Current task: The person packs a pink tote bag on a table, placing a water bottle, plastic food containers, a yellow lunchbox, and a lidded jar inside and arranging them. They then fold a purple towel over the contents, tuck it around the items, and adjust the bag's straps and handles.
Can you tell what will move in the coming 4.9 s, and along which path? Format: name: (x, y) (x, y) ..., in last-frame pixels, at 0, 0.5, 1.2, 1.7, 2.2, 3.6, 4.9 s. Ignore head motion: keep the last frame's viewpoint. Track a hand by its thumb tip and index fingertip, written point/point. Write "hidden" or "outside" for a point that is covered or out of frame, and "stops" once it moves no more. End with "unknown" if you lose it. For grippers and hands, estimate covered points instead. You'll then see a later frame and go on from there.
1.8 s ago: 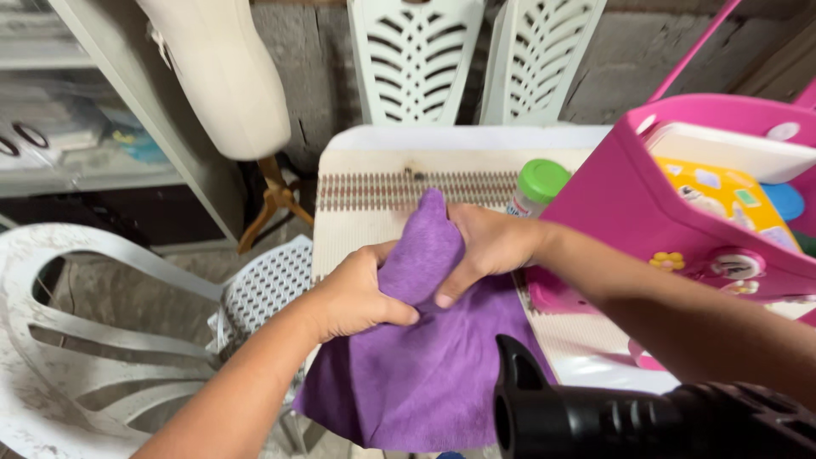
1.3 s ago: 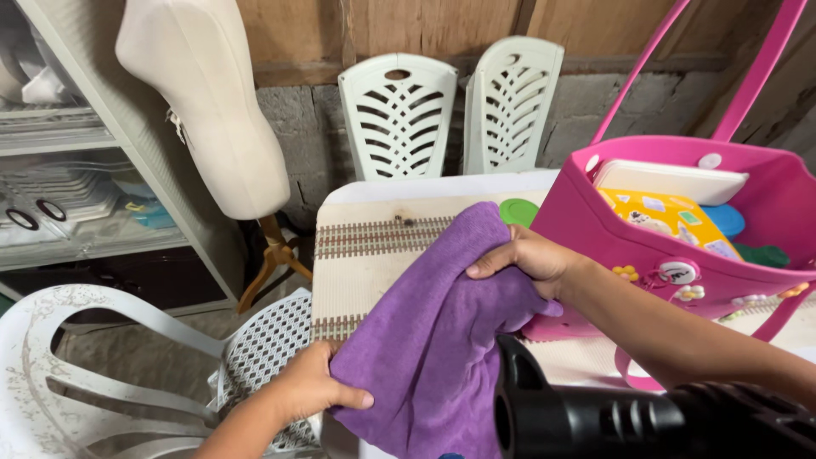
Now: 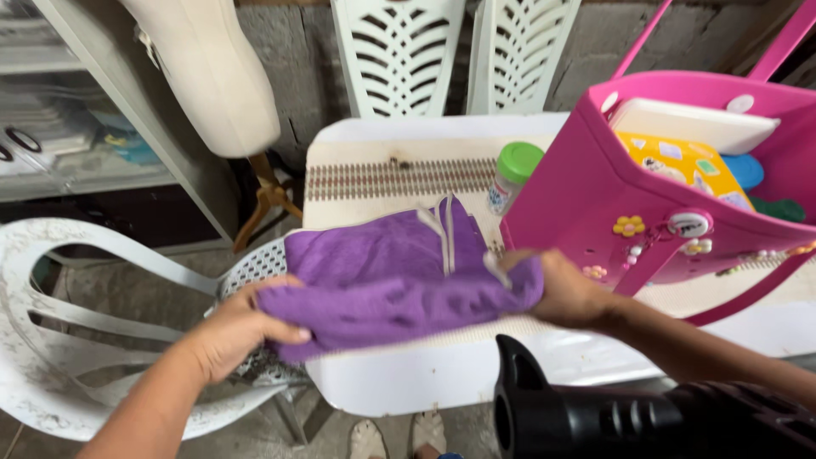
purple towel: (398, 280) (394, 299) (392, 301) (388, 294) (414, 328) (394, 285) (406, 183)
left hand: (306, 325)/(311, 295) (322, 321)/(294, 323) (320, 321)/(294, 324) (356, 374)/(347, 311) (325, 385)/(324, 326) (303, 259)/(279, 279) (248, 148)/(301, 159)
right hand: (495, 302)/(501, 284) (468, 280)/(500, 246) (473, 363)/(432, 300) (487, 327)/(433, 288) (517, 346)/(472, 297) (462, 245)/(483, 209) (512, 131)/(562, 56)

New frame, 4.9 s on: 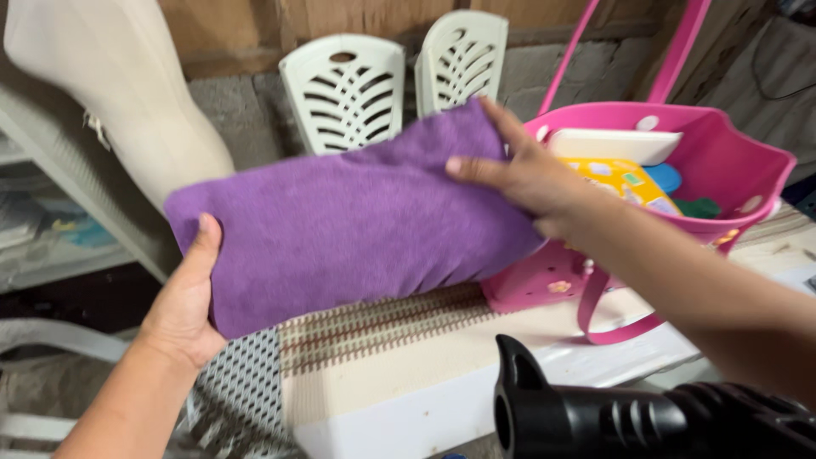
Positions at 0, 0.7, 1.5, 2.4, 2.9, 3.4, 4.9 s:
purple towel: (363, 223) (666, 90) (616, 160) (618, 162) (624, 159) (624, 163) (599, 177)
left hand: (207, 213)/(262, 215) (602, 46)/(572, 57) (556, 126)/(522, 104) (590, 161)/(567, 134) (558, 193)/(534, 129) (556, 187)/(524, 133) (541, 112)/(526, 96)
right hand: (449, 164)/(482, 97) (795, 57)/outside (686, 109)/(699, 92) (674, 148)/(690, 134) (726, 176)/(738, 155) (711, 152)/(709, 152) (642, 113)/(621, 110)

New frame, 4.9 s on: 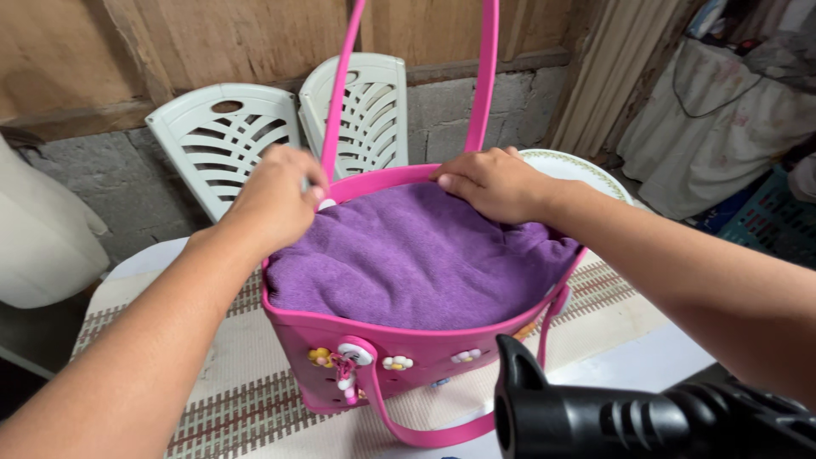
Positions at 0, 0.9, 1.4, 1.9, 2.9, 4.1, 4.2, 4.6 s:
left hand: (332, 192)/(324, 172) (316, 210)/(328, 204) (309, 212)/(314, 210) (297, 216)/(322, 207) (299, 190)/(305, 182) (364, 200)/(358, 183) (372, 197)/(356, 196) (370, 191)/(355, 194)
right hand: (443, 188)/(438, 179) (447, 162)/(465, 168) (467, 181)/(461, 176) (476, 165)/(483, 160) (479, 171)/(480, 166) (459, 187)/(453, 180) (457, 185)/(452, 180) (449, 175)/(453, 171)

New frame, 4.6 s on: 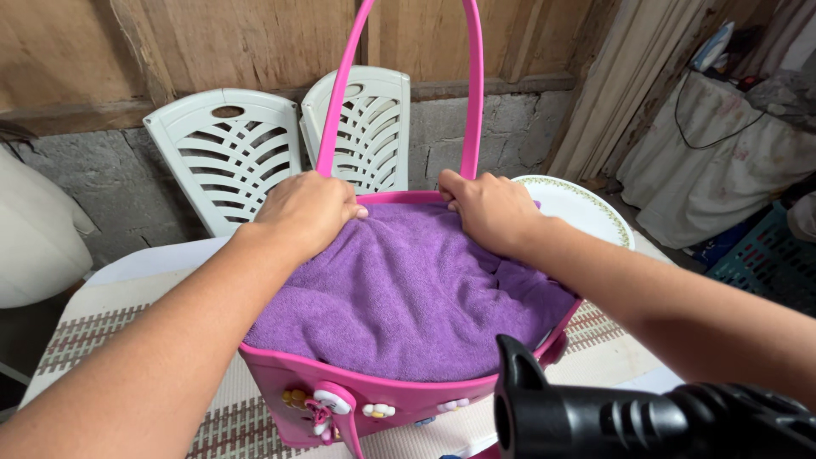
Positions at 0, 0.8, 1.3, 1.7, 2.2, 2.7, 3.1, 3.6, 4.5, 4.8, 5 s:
purple towel: (405, 291) (413, 288) (408, 288) (407, 290) (406, 288) (416, 298) (430, 292) stops
pink tote bag: (402, 386) (402, 386) (402, 386) (402, 386) (402, 386) (402, 386) (402, 386) (425, 362) (411, 353) (417, 353) (424, 349)
left hand: (364, 213)/(348, 213) (348, 365)/(352, 226) (315, 307)/(311, 234) (315, 320)/(308, 237) (292, 346)/(289, 233) (293, 336)/(291, 288) (328, 438)/(339, 351) (364, 419)/(371, 351) (346, 421)/(312, 377) (352, 414)/(353, 351) (371, 410)/(367, 343)
right hand: (447, 201)/(452, 196) (471, 302)/(458, 210) (527, 339)/(456, 219) (534, 346)/(462, 220) (545, 328)/(475, 225) (543, 296)/(521, 245) (574, 329)/(584, 279) (546, 357)/(565, 267) (538, 361)/(547, 352) (565, 345)/(580, 336) (594, 332)/(605, 310)

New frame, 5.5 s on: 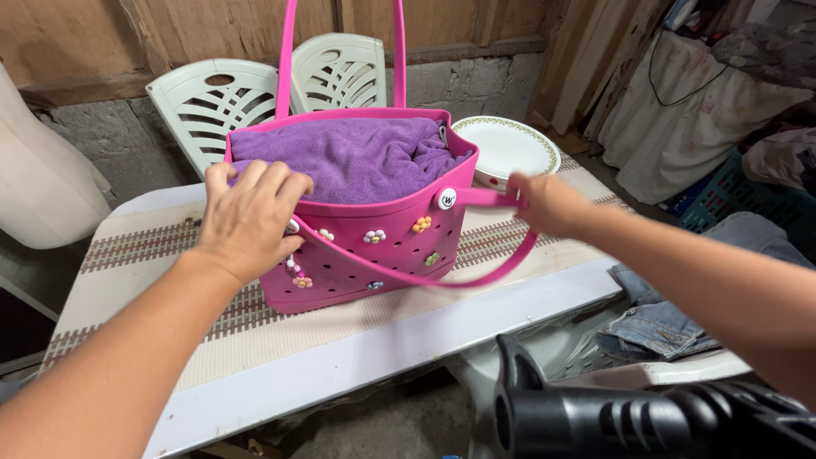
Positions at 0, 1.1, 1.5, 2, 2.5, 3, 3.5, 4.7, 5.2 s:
left hand: (303, 243)/(306, 187) (303, 257)/(264, 238) (286, 265)/(265, 243) (243, 236)/(237, 208) (252, 250)/(237, 235) (336, 250)/(335, 246) (340, 213)/(344, 219) (291, 141)/(287, 142) (267, 136)/(259, 123)
right hand: (515, 215)/(512, 202) (436, 234)/(440, 227) (435, 234)/(430, 235) (419, 213)/(406, 226) (423, 221)/(431, 231) (456, 229)/(467, 234) (418, 246)/(425, 213) (509, 19)/(460, 88) (440, 100)/(442, 96)

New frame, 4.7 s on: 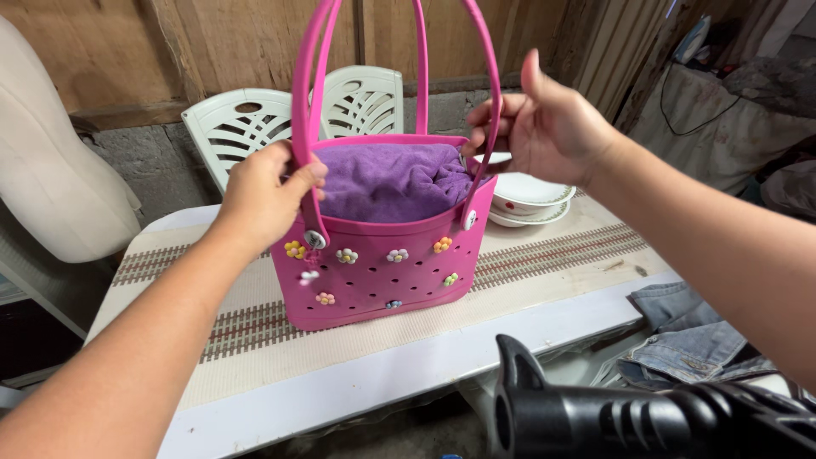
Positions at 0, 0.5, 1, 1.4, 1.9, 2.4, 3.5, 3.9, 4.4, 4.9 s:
purple towel: (389, 181) (389, 181) (389, 181) (389, 181) (389, 181) (389, 181) (364, 186) (355, 162) (355, 179) (349, 185)
pink tote bag: (383, 249) (370, 249) (362, 239) (365, 245) (366, 244) (356, 247) (367, 246) (340, 238) (354, 243) (346, 249)
left hand: (324, 166)/(319, 167) (301, 162)/(295, 150) (298, 123)/(290, 101) (312, 124)/(289, 99) (305, 105)/(260, 29) (340, 62)/(321, 51) (278, 237)/(284, 220) (237, 178)/(238, 161) (252, 213)/(259, 198) (272, 241)/(254, 211)
right hand: (527, 59)/(482, 120) (460, 130)/(463, 127) (436, 96)/(442, 80) (428, 90)/(454, 68) (407, 94)/(394, 81) (398, 40)/(390, 28) outside outside outside (405, 45)/(393, 6)

